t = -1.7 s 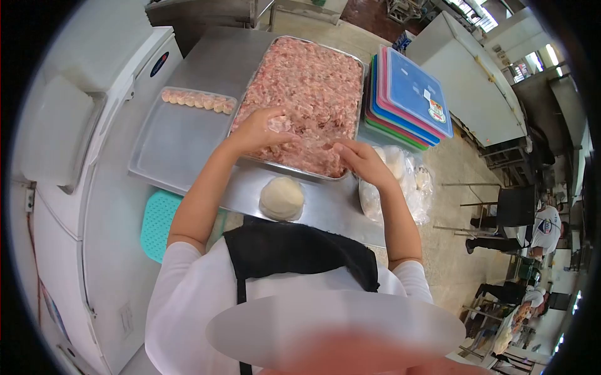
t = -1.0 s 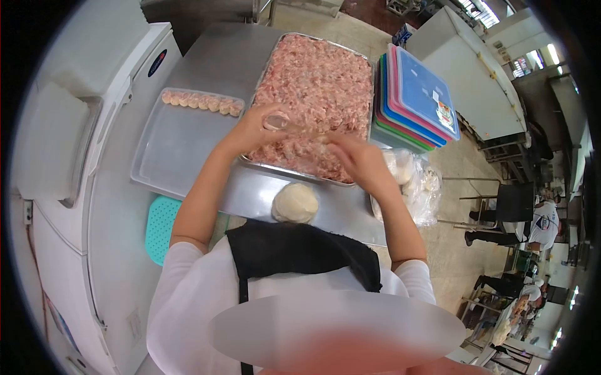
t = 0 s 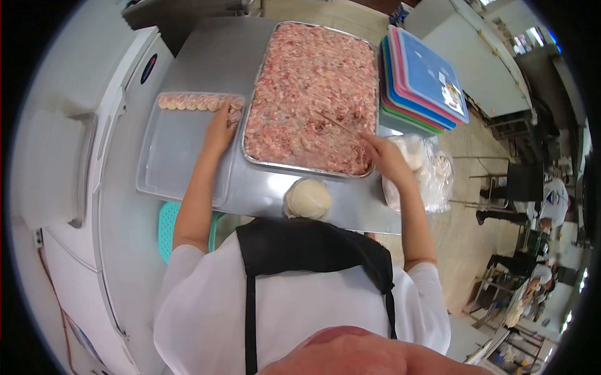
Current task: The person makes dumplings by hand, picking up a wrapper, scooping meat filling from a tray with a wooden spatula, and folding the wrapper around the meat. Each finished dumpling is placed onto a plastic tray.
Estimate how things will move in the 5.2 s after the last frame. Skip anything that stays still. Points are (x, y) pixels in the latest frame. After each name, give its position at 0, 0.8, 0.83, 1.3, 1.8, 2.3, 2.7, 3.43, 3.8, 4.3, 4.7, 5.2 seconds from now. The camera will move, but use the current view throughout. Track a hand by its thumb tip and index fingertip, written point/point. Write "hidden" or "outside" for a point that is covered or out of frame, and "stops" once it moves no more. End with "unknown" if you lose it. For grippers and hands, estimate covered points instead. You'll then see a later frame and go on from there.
wooden-handled spatula: (346, 128) (366, 120) (363, 120) (352, 151) (352, 161) (352, 147) (360, 135) (376, 136) (343, 151) (352, 135) (352, 144) (337, 132)
dumpling in round wrapper: (309, 198) (316, 196) (316, 196) (319, 173) (319, 164) (291, 136) (294, 106) (280, 95) (284, 143) (295, 121) (293, 108) (298, 97)
left hand: (236, 123)/(229, 96) (317, 208)/(319, 198) (317, 207)/(318, 198) (320, 172)/(321, 168) (320, 165)/(322, 161) (295, 131)/(297, 123) (284, 90)/(298, 89) (254, 81)/(279, 77) (269, 124)/(284, 123) (282, 103)/(298, 102) (274, 89)/(298, 83) (284, 75)/(304, 74)
right hand: (366, 143)/(364, 136) (375, 128)/(382, 130) (373, 126)/(381, 128) (358, 157)/(363, 162) (356, 167)/(361, 172) (358, 157)/(363, 160) (367, 148)/(362, 148) (380, 146)/(382, 143) (355, 162)/(358, 163) (363, 149)/(361, 151) (366, 155)/(366, 142) (361, 151)/(360, 138)

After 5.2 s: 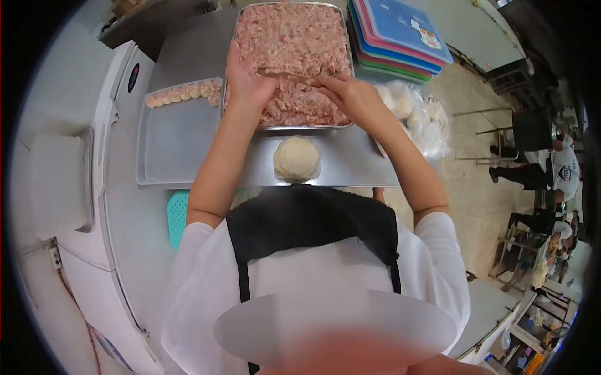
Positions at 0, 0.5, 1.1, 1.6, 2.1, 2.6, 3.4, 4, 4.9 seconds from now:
wooden-handled spatula: (299, 79) (323, 53) (318, 67) (322, 64) (330, 70) (322, 86) (293, 81) (312, 82) (326, 80)
dumpling in round wrapper: (263, 62) (299, 36) (282, 66) (277, 66) (285, 74) (285, 86) (161, 115) (202, 98) (204, 101)
dumpling in round wrapper: hidden hidden hidden hidden hidden hidden (289, 156) (289, 156) (305, 156)
left hand: (237, 42)/(262, 40) (303, 58)/(305, 26) (297, 75)/(288, 61) (291, 78)/(284, 52) (303, 85)/(290, 64) (304, 99)/(292, 79) (170, 118)/(164, 108) (207, 102)/(197, 81) (301, 156)/(300, 152)
right hand: (326, 91)/(324, 80) (358, 77)/(352, 69) (339, 79)/(336, 68) (348, 80)/(342, 72) (363, 83)/(359, 73) (357, 95)/(350, 86) (318, 100)/(317, 94) (329, 98)/(331, 97) (340, 85)/(341, 85)

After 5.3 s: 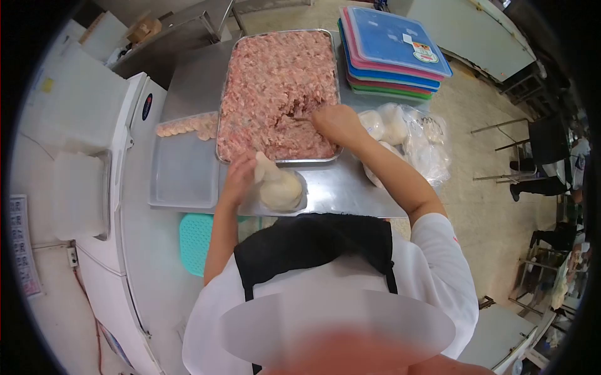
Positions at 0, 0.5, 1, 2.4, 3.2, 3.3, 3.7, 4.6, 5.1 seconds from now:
wooden-handled spatula: (306, 119) (317, 127) (294, 121) (282, 113) (287, 116) (270, 129) (306, 124) (308, 126) (285, 124)
dumpling in round wrapper: (264, 168) (265, 148) (248, 115) (252, 113) (239, 120) (247, 122) (252, 122) (249, 123) (248, 125)
left hand: (256, 163)/(262, 161) (254, 137)/(262, 137) (219, 108)/(245, 98) (210, 101)/(243, 93) (253, 128)/(247, 94) (257, 134)/(260, 105) (265, 131)/(251, 110) (269, 131)/(262, 112) (262, 134)/(254, 113)
right hand: (321, 122)/(326, 124) (323, 126)/(331, 133) (315, 135)/(314, 128) (317, 126)/(309, 112) (312, 130)/(310, 121) (302, 141)/(298, 132) (326, 132)/(325, 125) (328, 135)/(329, 129) (312, 136)/(308, 125)

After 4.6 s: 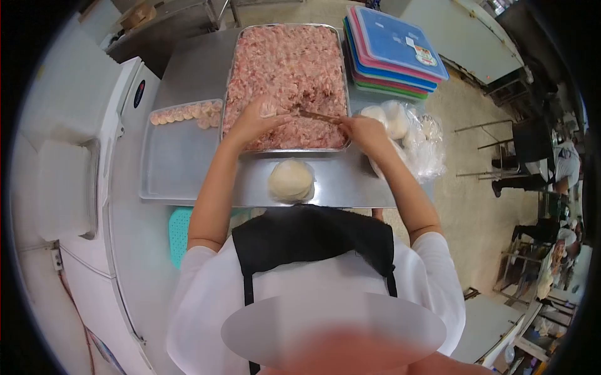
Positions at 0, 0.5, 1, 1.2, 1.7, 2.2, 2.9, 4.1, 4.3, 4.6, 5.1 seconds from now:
wooden-handled spatula: (321, 116) (309, 111) (311, 99) (324, 102) (323, 96) (328, 102) (331, 98) (299, 93) (308, 102) (319, 110) (296, 104)
dumpling in round wrapper: (268, 109) (267, 111) (271, 110) (218, 99) (185, 129) (194, 120) stops
dumpling in round wrapper: hidden hidden hidden hidden (291, 178) (291, 178) (297, 179) (260, 79) (260, 75) (262, 79) (255, 89)
left hand: (288, 118)/(278, 100) (281, 120)/(271, 99) (283, 120)/(274, 90) (235, 99)/(232, 92) (191, 129)/(180, 122) (198, 123)/(187, 108) (298, 190)/(302, 172) (254, 72)/(264, 67) (252, 71)/(262, 66) (251, 73)/(251, 68) (225, 80)/(247, 74)
right hand: (342, 126)/(341, 120) (337, 124)/(331, 114) (332, 115)/(330, 106) (345, 115)/(343, 109) (345, 113)/(342, 107) (344, 110)/(346, 107) (347, 103)/(350, 105) (306, 101)/(301, 102) (316, 104)/(305, 112) (326, 109)/(314, 116) (318, 113)/(313, 101)

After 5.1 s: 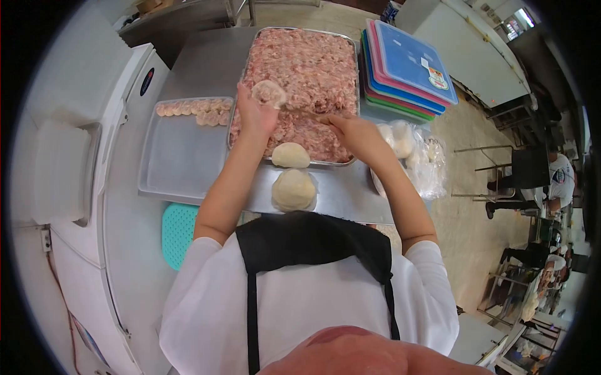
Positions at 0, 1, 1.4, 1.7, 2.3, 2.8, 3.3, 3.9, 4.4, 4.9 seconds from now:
wooden-handled spatula: (310, 115) (304, 113) (297, 109) (337, 107) (321, 95) (335, 108) (334, 115) (340, 112) (328, 129) (336, 109)
dumpling in round wrapper: (269, 94) (280, 101) (269, 100) (274, 106) (269, 105) (191, 119) stops
dumpling in round wrapper: (290, 156) (290, 156) (290, 156) (290, 156) (290, 156) (290, 156) (290, 156) (296, 156) (273, 122) (267, 93)
left hand: (240, 81)/(262, 77) (289, 120)/(292, 93) (286, 112)/(278, 94) (292, 120)/(278, 87) (285, 115)/(279, 93) (201, 124)/(191, 110) (196, 121)/(183, 105) (297, 166)/(298, 151) (266, 112)/(275, 116) (265, 86)/(270, 81)
right hand: (331, 128)/(327, 115) (335, 129)/(326, 122) (329, 123)/(326, 111) (355, 121)/(351, 115) (348, 115)/(344, 105) (353, 127)/(350, 117) (348, 129)/(345, 120) (355, 118)/(357, 118) (336, 134)/(344, 139) (345, 115)/(335, 124)

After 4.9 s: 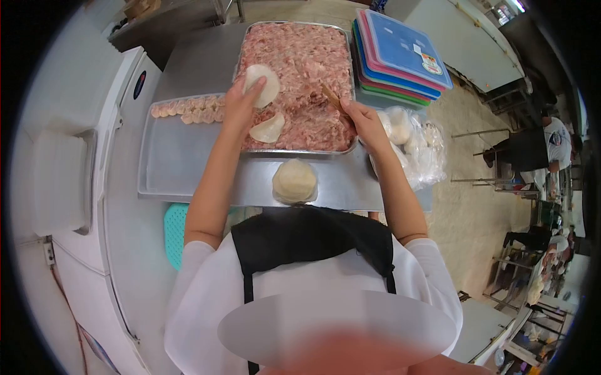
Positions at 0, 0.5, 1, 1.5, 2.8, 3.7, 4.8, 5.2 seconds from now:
wooden-handled spatula: (332, 97) (302, 98) (305, 93) (303, 112) (292, 99) (339, 100) (342, 122) (329, 101)
dumpling in round wrapper: (261, 85) (260, 96) (254, 90) (276, 109) (261, 99) (177, 116) stops
round dough wrapper: (268, 129) (268, 129) (268, 129) (268, 129) (268, 129) (268, 129) (264, 113) (266, 96)
left hand: (260, 78)/(264, 73) (229, 79)/(259, 73) (238, 74)/(260, 67) (290, 117)/(288, 96) (275, 112)/(265, 89) (182, 120)/(174, 104) (254, 103)/(261, 105) (255, 84)/(265, 81)
right hand: (342, 102)/(331, 112) (328, 115)/(325, 103) (331, 107)/(329, 98) (331, 120)/(325, 112) (325, 111)/(321, 101) (350, 105)/(357, 106) (350, 129)/(359, 138) (338, 108)/(334, 119)

